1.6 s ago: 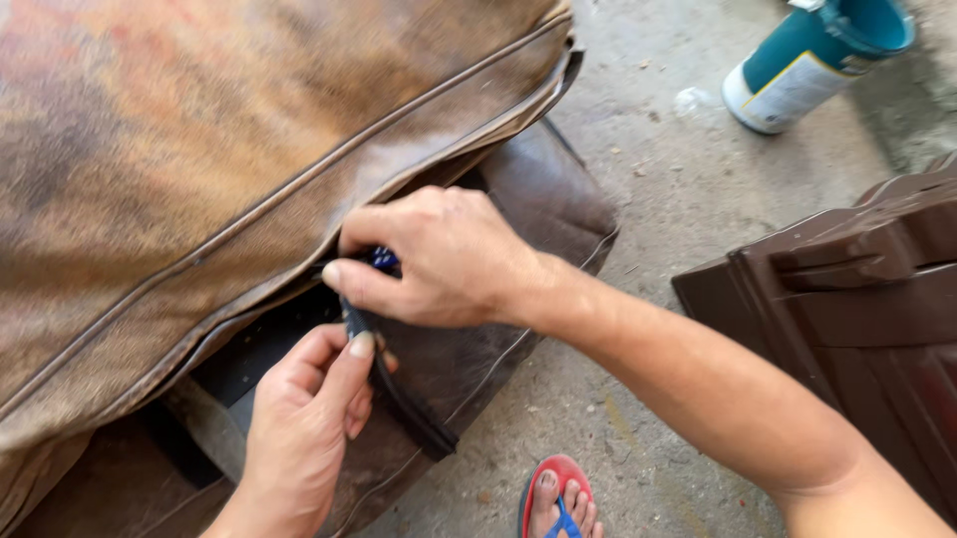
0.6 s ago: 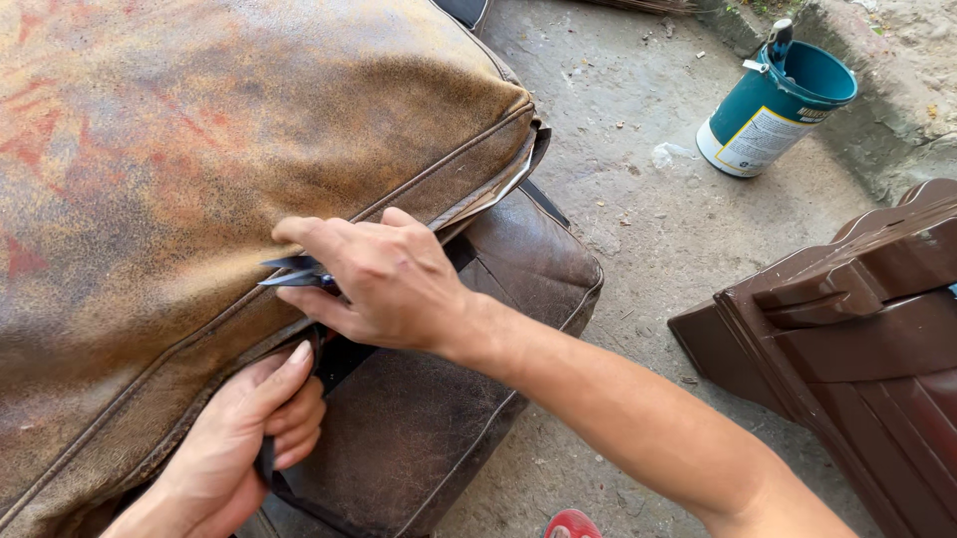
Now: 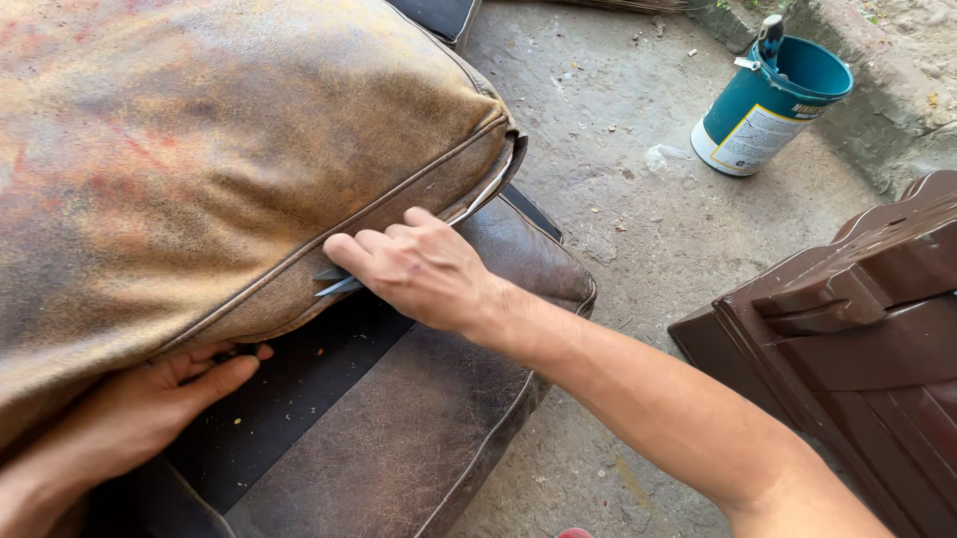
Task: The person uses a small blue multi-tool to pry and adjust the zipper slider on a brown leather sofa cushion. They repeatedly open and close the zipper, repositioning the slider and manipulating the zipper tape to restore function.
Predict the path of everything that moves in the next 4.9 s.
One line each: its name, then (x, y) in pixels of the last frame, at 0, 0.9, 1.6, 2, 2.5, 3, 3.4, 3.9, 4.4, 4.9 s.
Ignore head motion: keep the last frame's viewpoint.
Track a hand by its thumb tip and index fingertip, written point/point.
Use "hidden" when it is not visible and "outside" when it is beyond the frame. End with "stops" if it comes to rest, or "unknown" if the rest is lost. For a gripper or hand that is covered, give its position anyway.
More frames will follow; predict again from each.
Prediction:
small blue thread snips: (344, 281) (429, 302) (382, 355) (390, 367) (380, 509) (354, 347) (361, 345) (336, 310) (336, 290) (331, 287)
worn tan leather cushion: (194, 164) (150, 192) (28, 298) (51, 271) (72, 262) (19, 313) (38, 312) (57, 318) (58, 309) (67, 307)
black zipper tape: hidden hidden (375, 412) (367, 422) (357, 435) outside outside outside outside (211, 525)
left hand: (248, 366)/(267, 350) (323, 340)/(334, 317) (391, 430)/(384, 454) (368, 438)/(335, 457) (354, 366)/(377, 367) (338, 367)/(351, 378) (335, 400)/(316, 417) (325, 390)/(309, 405) (306, 364)/(278, 358) (285, 341)/(284, 309)
right hand: (363, 262)/(344, 249) (454, 317)/(425, 283) (351, 387)/(385, 360) (381, 381)/(378, 355) (392, 518)/(400, 487) (352, 360)/(357, 320) (350, 370)/(332, 321) (322, 323)/(332, 304) (311, 309)/(332, 293) (314, 301)/(335, 287)

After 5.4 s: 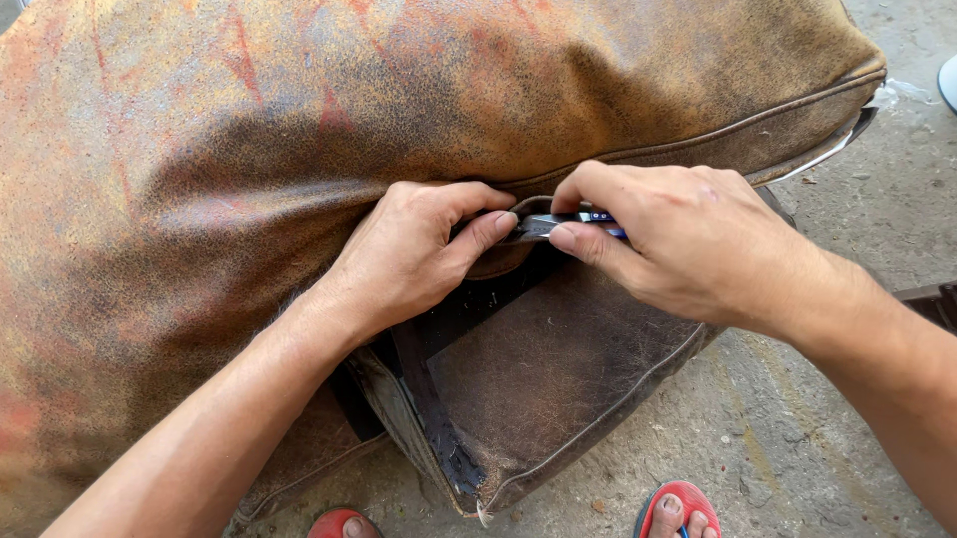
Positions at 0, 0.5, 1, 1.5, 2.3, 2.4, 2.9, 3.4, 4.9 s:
small blue thread snips: (576, 224) (554, 225) (532, 225) (548, 227) (544, 233) (532, 232) (555, 234) (570, 258) (598, 285)
worn tan leather cushion: (336, 157) (338, 157) (334, 155) (330, 152) (351, 131) (349, 123) (359, 112) (361, 91) (324, 120)
black zipper tape: (426, 392) (421, 388) (423, 392) (418, 386) (410, 389) (410, 395) (499, 387) (588, 379) (664, 383)
left hand: (511, 219)/(511, 203) (512, 218)/(512, 203) (512, 221)/(512, 206) (505, 216)/(507, 205) (498, 220)/(474, 224) (501, 233)/(479, 241) (552, 343)/(552, 303) (518, 265)/(508, 237) (566, 267)/(534, 262)
right hand: (559, 237)/(575, 204) (544, 237)/(568, 219) (543, 239)/(570, 222) (545, 238)/(571, 219) (540, 242)/(554, 223) (543, 242)/(546, 224) (524, 253)/(544, 224) (551, 270)/(545, 237) (587, 300)/(553, 260)

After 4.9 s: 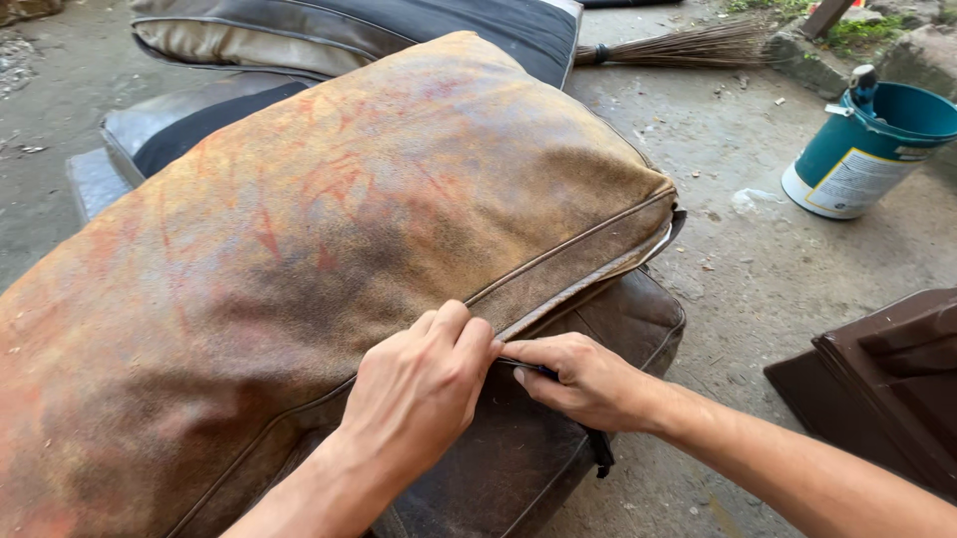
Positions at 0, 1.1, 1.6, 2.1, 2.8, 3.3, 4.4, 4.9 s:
small blue thread snips: (531, 368) (537, 386) (446, 475) (342, 533) (457, 401) (535, 311) (510, 344) (519, 343)
worn tan leather cushion: (314, 276) (306, 283) (312, 281) (317, 283) (328, 258) (309, 286) (299, 294) (317, 291)
black zipper tape: (595, 441) (497, 349) (467, 381) (405, 424) (437, 463) (461, 494) (501, 518) (604, 431)
left hand: (492, 355)/(469, 354) (470, 283)/(464, 293) (469, 282)/(462, 292) (471, 303)/(468, 295) (467, 337)/(467, 328) (467, 345)/(439, 337) (518, 445)/(495, 436) (458, 369)/(451, 338)
right hand: (524, 381)/(494, 353) (526, 399)/(498, 346) (461, 486)/(470, 462) (367, 530)/(376, 502) (409, 534)/(392, 525) (493, 329)/(507, 316) (484, 370)/(490, 329) (489, 374)/(494, 331)

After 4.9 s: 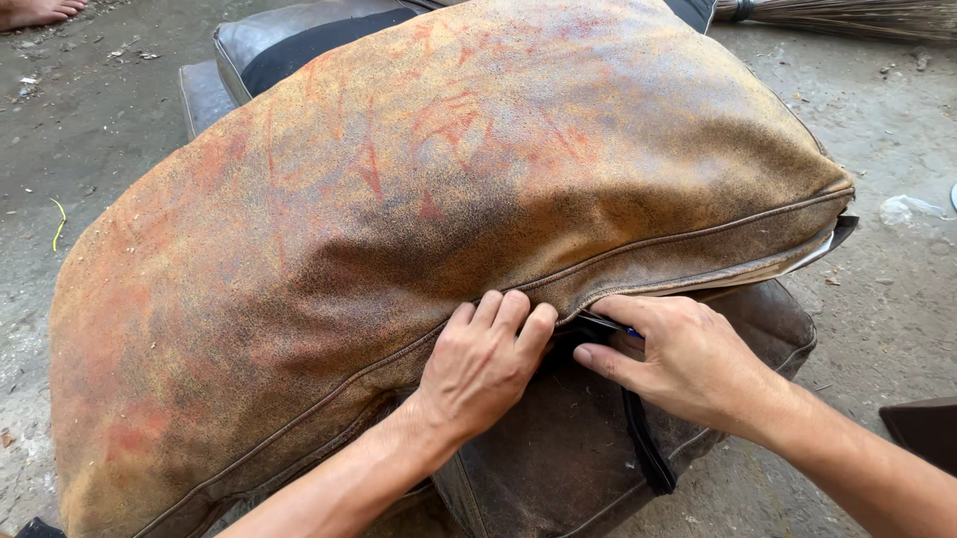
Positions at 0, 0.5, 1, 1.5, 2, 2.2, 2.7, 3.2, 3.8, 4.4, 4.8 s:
left hand: (546, 344)/(545, 310) (539, 328)/(543, 307) (550, 318)/(551, 300) (552, 315)/(551, 303) (554, 315)/(550, 305) (555, 317)/(552, 304) (553, 321)/(550, 309) stops
right hand: (580, 355)/(587, 310) (594, 338)/(590, 311) (591, 326)/(599, 309) (589, 327)/(595, 307) (588, 327)/(595, 314) (587, 327)/(596, 312) (585, 333)/(596, 320) stops

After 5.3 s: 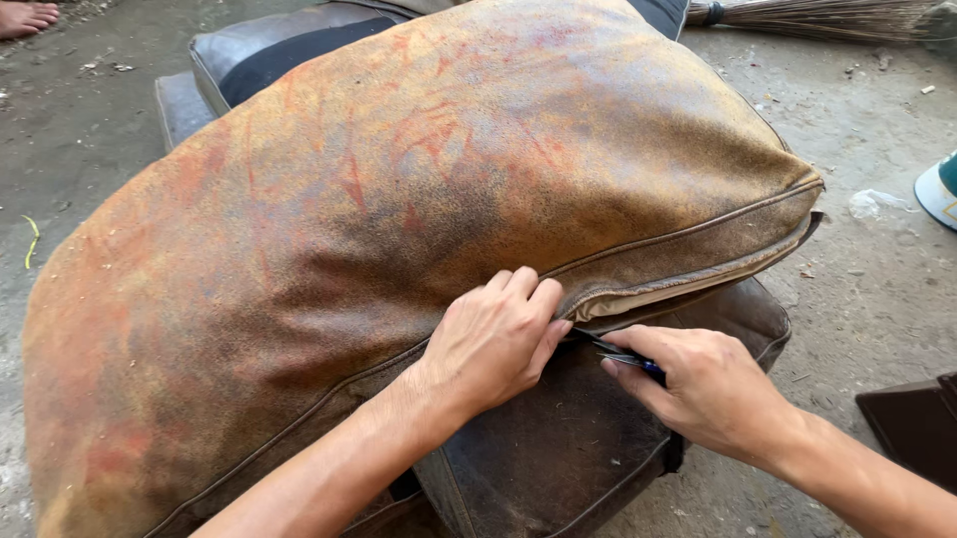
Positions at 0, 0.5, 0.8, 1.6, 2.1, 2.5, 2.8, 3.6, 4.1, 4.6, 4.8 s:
small blue thread snips: (631, 359) (577, 459) (627, 420) (617, 275) (597, 277) (622, 265) (623, 269) (632, 278) (614, 272) (608, 267) (604, 269)
worn tan leather cushion: (389, 247) (394, 234) (394, 238) (407, 242) (410, 238) (410, 230) (412, 227) (417, 227) (418, 228) (417, 241) (412, 250)
black zipper tape: (673, 448) (570, 377) (620, 357) (669, 368) stops
left hand: (564, 326)/(543, 309) (570, 304)/(552, 304) (579, 288)/(550, 295) (586, 278)/(558, 305) (587, 275)/(560, 302) (588, 274)/(565, 300) (586, 275)/(566, 300) (584, 268)/(558, 296) (584, 262)/(562, 292) (580, 262)/(559, 294) (575, 261)/(557, 295)
right hand: (610, 372)/(603, 334) (582, 473)/(596, 448) (605, 444)/(640, 410) (586, 281)/(614, 276) (580, 301)/(605, 269) (608, 278)/(611, 236) (598, 288)/(606, 240) (596, 289)/(615, 276) (583, 280)/(608, 275) (582, 281)/(606, 271) (578, 280)/(601, 270)

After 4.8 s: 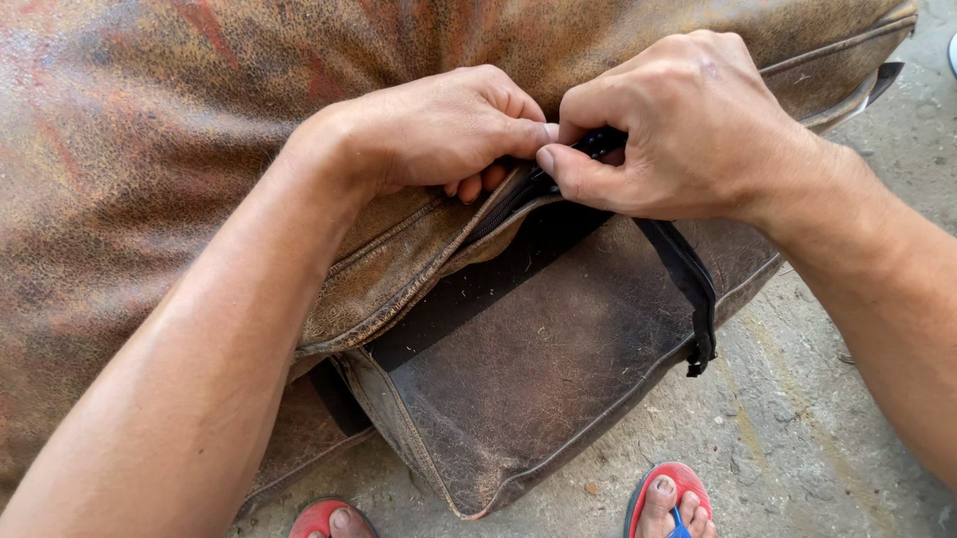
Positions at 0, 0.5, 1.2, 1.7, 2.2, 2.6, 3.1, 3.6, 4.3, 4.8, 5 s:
small blue thread snips: (598, 143) (585, 156) (588, 160) (570, 206) (553, 253) (539, 291) (574, 227) (611, 158) (606, 157) (601, 157) (598, 157)
worn tan leather cushion: (314, 112) (317, 135) (312, 133) (308, 127) (313, 119) (306, 118) (312, 121) (312, 124) (306, 126) stops
black zipper tape: (680, 266) (669, 267) (661, 273) (669, 275) (679, 278) (541, 245) (645, 255) stops
right hand: (562, 161)/(594, 146) (541, 165)/(588, 149) (545, 161)/(608, 156) (559, 161)/(594, 160) (555, 171)/(582, 161) (546, 288)/(590, 274) (626, 181)/(646, 188) (558, 182)/(580, 149) stops

